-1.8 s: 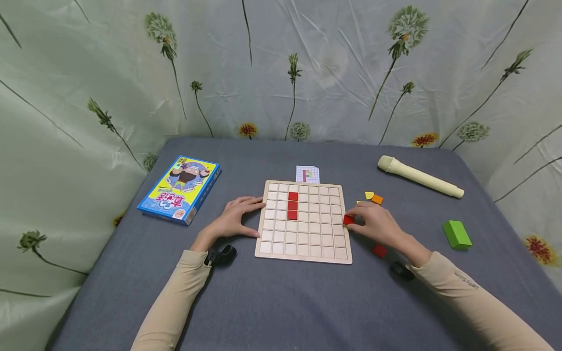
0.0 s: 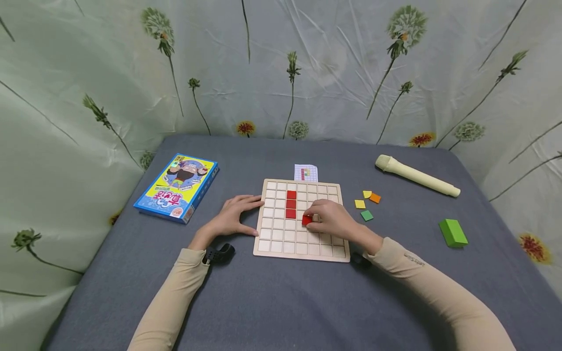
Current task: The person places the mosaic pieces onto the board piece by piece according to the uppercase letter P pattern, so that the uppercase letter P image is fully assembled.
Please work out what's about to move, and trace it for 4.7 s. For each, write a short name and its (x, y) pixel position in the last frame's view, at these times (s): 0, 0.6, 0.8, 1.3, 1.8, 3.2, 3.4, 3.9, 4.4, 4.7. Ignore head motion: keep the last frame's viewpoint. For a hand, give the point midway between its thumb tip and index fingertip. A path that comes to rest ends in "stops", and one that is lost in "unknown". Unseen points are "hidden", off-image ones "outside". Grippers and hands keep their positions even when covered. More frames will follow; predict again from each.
red square tile: (307, 220) (297, 223) (296, 224) (292, 223) stops
right hand: (302, 223) (294, 226) (291, 226) (287, 226) (287, 226) (340, 212) (345, 210) (356, 207) (366, 205) (371, 202)

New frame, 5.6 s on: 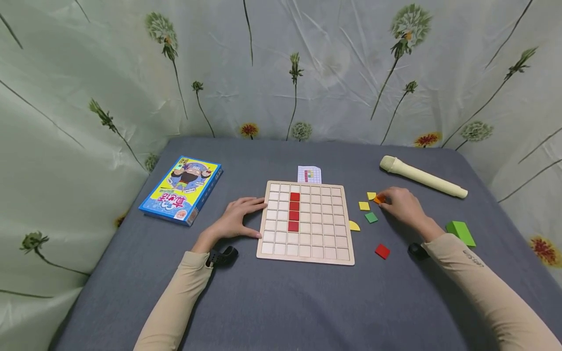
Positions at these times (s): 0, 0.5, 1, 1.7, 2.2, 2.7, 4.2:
orange square tile: (378, 200) (379, 200) (383, 201) (383, 203) (378, 203) (368, 199) (333, 200)
right hand: (378, 201) (378, 202) (382, 203) (382, 205) (377, 206) (368, 201) (330, 202)

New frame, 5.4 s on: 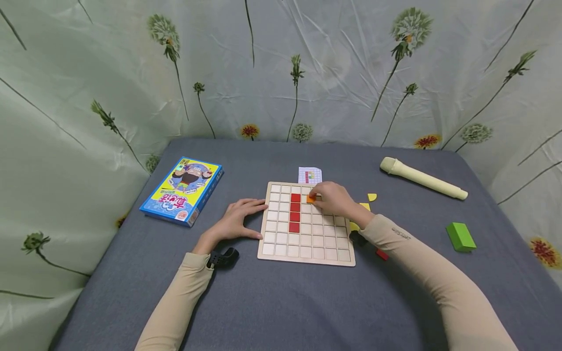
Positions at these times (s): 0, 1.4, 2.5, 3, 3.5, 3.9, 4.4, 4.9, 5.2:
green square tile: (372, 218) (372, 218) (372, 218) (372, 218) (372, 218) (370, 219) (368, 219) (363, 215) (356, 214)
right hand: (309, 201) (329, 198) (360, 204) (369, 210) (374, 215) (371, 221) (370, 221) (364, 218) (357, 217)

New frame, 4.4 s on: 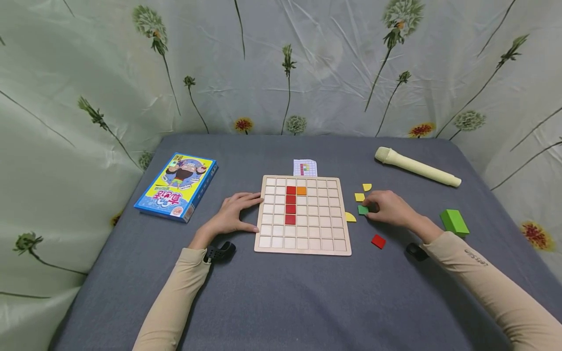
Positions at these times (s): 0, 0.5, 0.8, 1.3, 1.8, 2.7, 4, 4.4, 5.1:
green square tile: (363, 210) (358, 206) (351, 205) (340, 204) (328, 205) (309, 209) (302, 210) stops
right hand: (364, 212) (359, 209) (352, 208) (340, 206) (326, 207) (306, 211) (316, 209) (331, 213) (349, 219)

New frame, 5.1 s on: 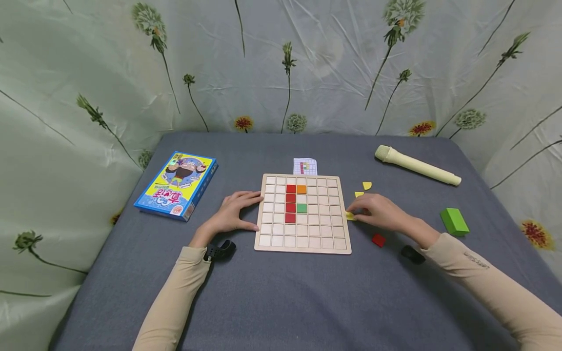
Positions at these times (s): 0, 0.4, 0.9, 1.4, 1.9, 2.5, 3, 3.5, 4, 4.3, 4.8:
red square tile: (378, 240) (378, 240) (378, 240) (378, 239) (359, 231) (337, 227) (320, 227) (307, 228) (297, 229) (293, 230) (290, 230)
right hand: (349, 218) (362, 228) (372, 239) (377, 242) (356, 234) (333, 231) (316, 232) (303, 232) (293, 232) (289, 233) (287, 233)

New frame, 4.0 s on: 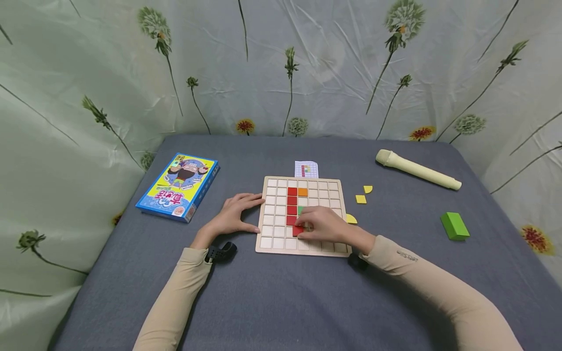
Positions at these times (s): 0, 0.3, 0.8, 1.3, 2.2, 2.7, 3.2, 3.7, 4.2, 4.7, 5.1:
right hand: (294, 234) (291, 235) (288, 235) (303, 221) (328, 214) (337, 212) (344, 209) (351, 204) (357, 201) stops

